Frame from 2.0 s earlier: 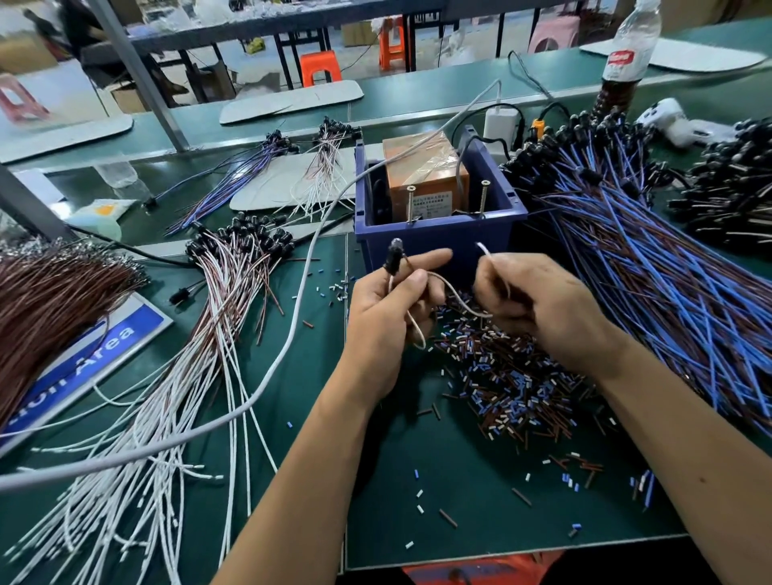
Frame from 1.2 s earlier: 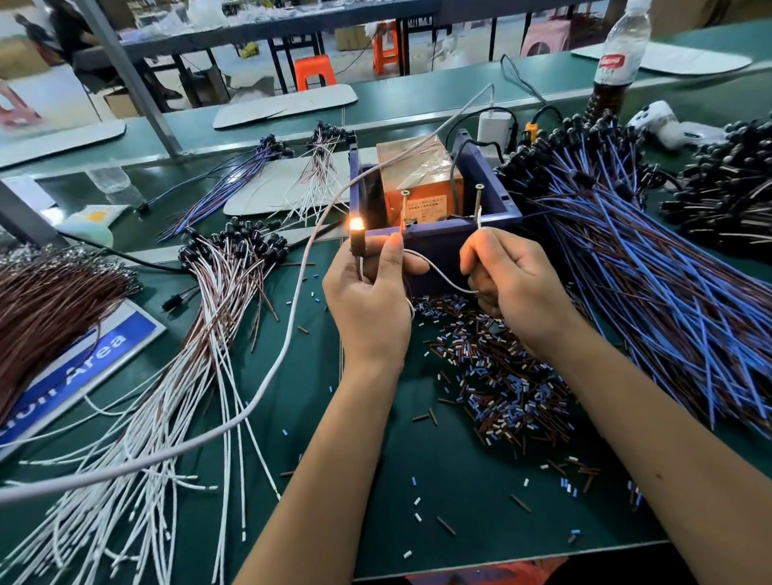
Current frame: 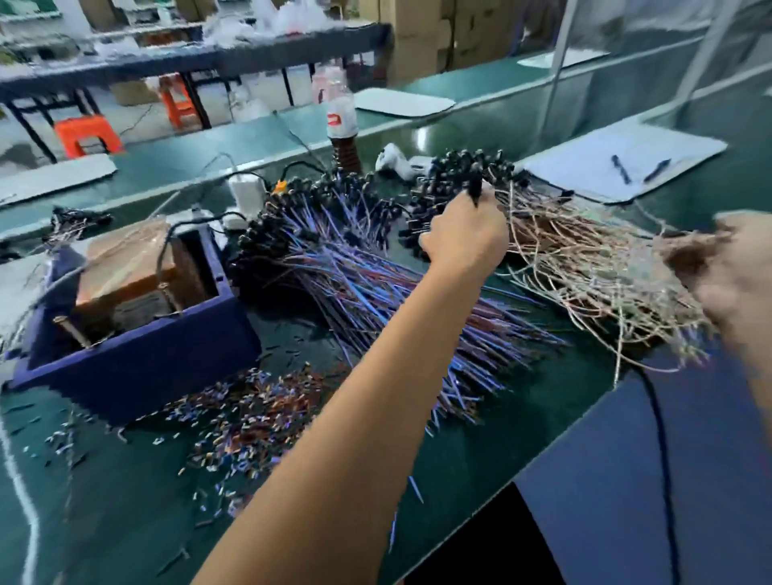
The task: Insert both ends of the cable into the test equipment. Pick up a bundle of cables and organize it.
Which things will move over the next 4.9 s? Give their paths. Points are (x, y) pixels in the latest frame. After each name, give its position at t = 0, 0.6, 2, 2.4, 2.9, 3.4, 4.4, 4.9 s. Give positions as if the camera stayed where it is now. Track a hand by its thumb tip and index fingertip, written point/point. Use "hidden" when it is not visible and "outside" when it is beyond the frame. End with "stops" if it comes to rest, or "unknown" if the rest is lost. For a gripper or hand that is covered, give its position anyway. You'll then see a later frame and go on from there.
white and brown cable with small bulb: (513, 220) (594, 174) hidden hidden hidden hidden hidden hidden
left hand: (481, 186)/(496, 214) (555, 128)/(564, 150) (515, 214)/(510, 166) (530, 213)/(512, 159) (403, 253)/(403, 258) (25, 498)/(6, 515) outside outside
right hand: outside/(768, 206) (609, 193)/(605, 234) (563, 210)/(571, 211) (587, 244)/(612, 213) (420, 248)/(416, 253) (84, 499)/(52, 537) outside (23, 427)/(21, 436)

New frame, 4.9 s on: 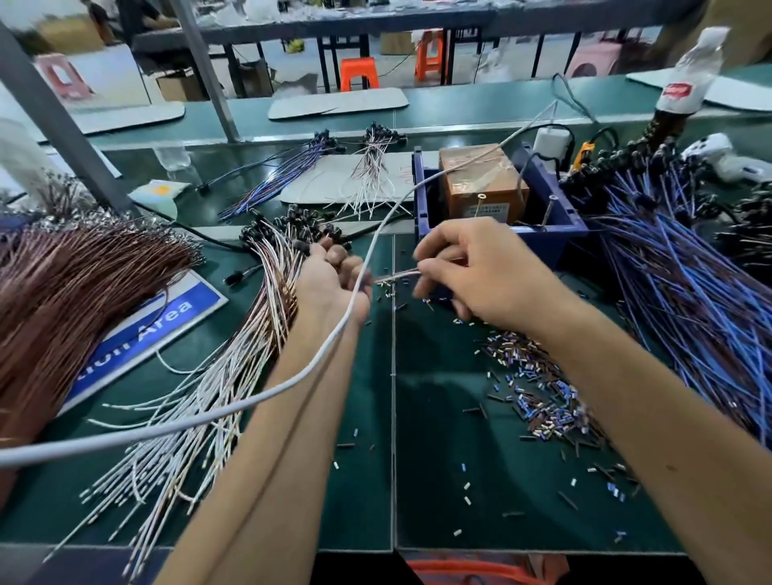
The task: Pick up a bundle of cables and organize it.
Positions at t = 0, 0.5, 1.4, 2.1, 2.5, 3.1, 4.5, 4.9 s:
white and brown cable with small bulb: (392, 277) (471, 326) (524, 320) (500, 308) (475, 272) (448, 275) (450, 277) (428, 271)
left hand: (325, 244)/(331, 246) (457, 293)/(455, 288) (516, 333)/(513, 333) (476, 301)/(478, 321) (430, 266)/(445, 286) (412, 266)/(427, 274) (396, 265)/(413, 291) (385, 270)/(405, 291)
right hand: (424, 264)/(423, 270) (492, 292)/(506, 288) (509, 286)/(515, 299) (567, 267)/(555, 272) (635, 278)/(640, 267) (594, 256)/(582, 288) (605, 248)/(620, 251) (572, 261)/(575, 268)

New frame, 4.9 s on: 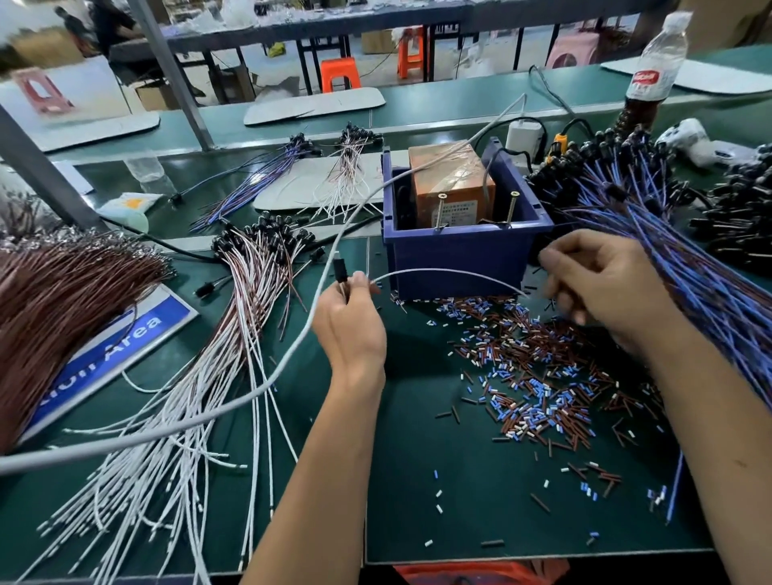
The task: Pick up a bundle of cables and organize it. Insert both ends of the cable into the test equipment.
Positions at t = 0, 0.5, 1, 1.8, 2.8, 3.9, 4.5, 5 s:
white and brown cable with small bulb: (398, 273) (432, 286) (456, 296) (466, 378) (465, 385) outside outside hidden
left hand: (355, 274)/(375, 295) (411, 285)/(422, 300) (403, 278)/(423, 280) (417, 252)/(433, 257) (413, 253)/(432, 254) outside outside outside
right hand: (542, 255)/(545, 263) (537, 299)/(529, 281) (639, 223)/(604, 204) (513, 234)/(519, 280) (515, 239)/(521, 286) outside outside outside

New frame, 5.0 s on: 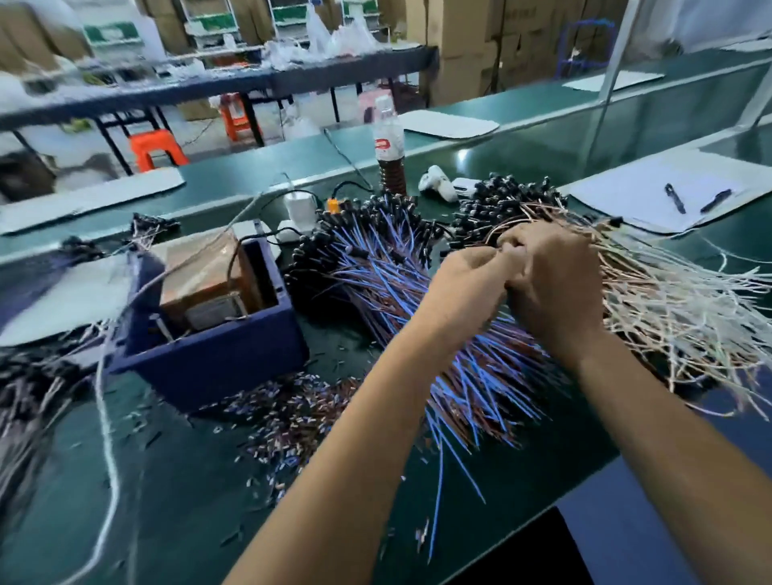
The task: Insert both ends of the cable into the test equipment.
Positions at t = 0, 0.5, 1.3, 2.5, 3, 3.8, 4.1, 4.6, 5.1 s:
white and brown cable with small bulb: hidden hidden hidden outside outside (205, 451) (227, 383) (231, 404) (214, 407)
left hand: (517, 253)/(507, 285) (163, 423)/(150, 466) (41, 410)/(28, 395) outside outside (165, 434)/(174, 442) (204, 378)/(194, 414) (235, 411)/(219, 409) (206, 414)/(205, 424)
right hand: (508, 249)/(506, 248) (188, 439)/(167, 426) (82, 447)/(54, 476) outside outside (209, 401)/(214, 393) (246, 386)/(235, 389) (237, 396)/(232, 397) (249, 385)/(248, 378)

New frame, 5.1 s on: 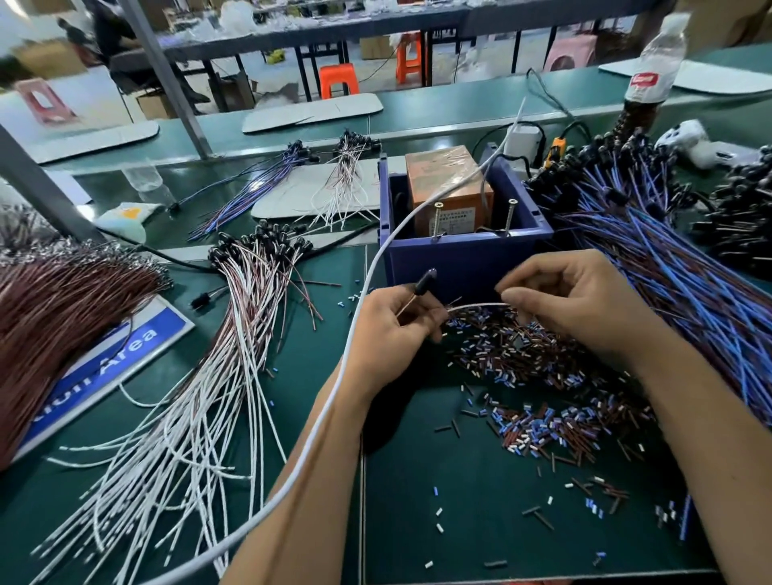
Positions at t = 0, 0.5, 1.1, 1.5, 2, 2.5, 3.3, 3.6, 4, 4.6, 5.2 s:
white and brown cable with small bulb: (456, 308) (445, 284) (444, 273) (456, 254) (442, 233) (448, 229) (451, 230) (451, 230) (452, 232) outside outside
left hand: (437, 313)/(440, 321) (414, 300)/(421, 306) (414, 297)/(415, 308) (426, 280)/(430, 288) (393, 243)/(400, 245) (422, 231)/(427, 242) (424, 234)/(429, 245) (423, 237)/(430, 245) (420, 233)/(427, 241) outside outside
right hand: (505, 297)/(500, 291) (606, 263)/(599, 253) (612, 217)/(593, 224) (591, 219)/(592, 220) (557, 227)/(547, 215) (542, 227)/(532, 218) (548, 224)/(537, 214) (541, 223)/(530, 215) (544, 224)/(534, 214) outside outside

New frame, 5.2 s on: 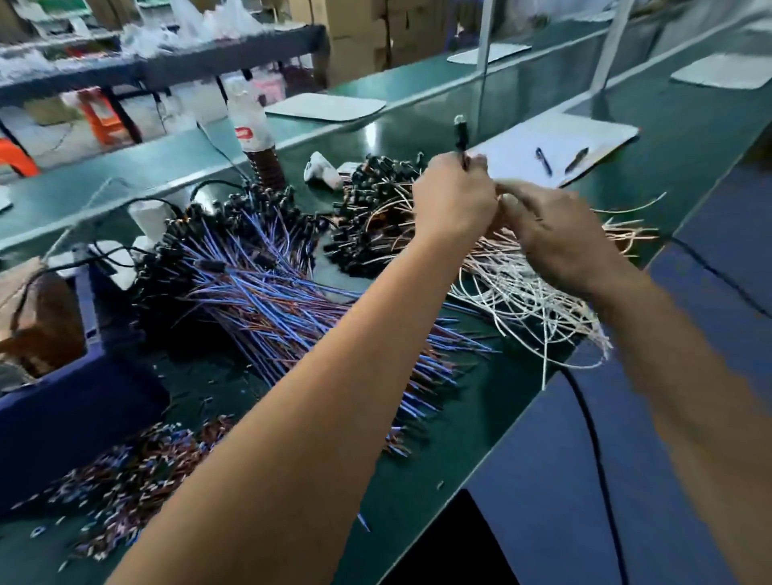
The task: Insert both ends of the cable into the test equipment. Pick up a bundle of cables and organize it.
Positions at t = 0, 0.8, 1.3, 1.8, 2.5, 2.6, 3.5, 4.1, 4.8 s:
white and brown cable with small bulb: (497, 193) (457, 204) hidden hidden hidden hidden hidden hidden hidden
white and brown cable with small bulb: hidden hidden hidden hidden hidden hidden outside outside (70, 533)
left hand: (472, 157)/(477, 182) (421, 177)/(421, 173) (362, 227)/(368, 225) outside outside outside outside outside outside
right hand: (507, 194)/(486, 194) (451, 231)/(478, 199) (392, 214)/(419, 203) outside/(37, 510) outside outside outside outside (59, 462)/(77, 454)

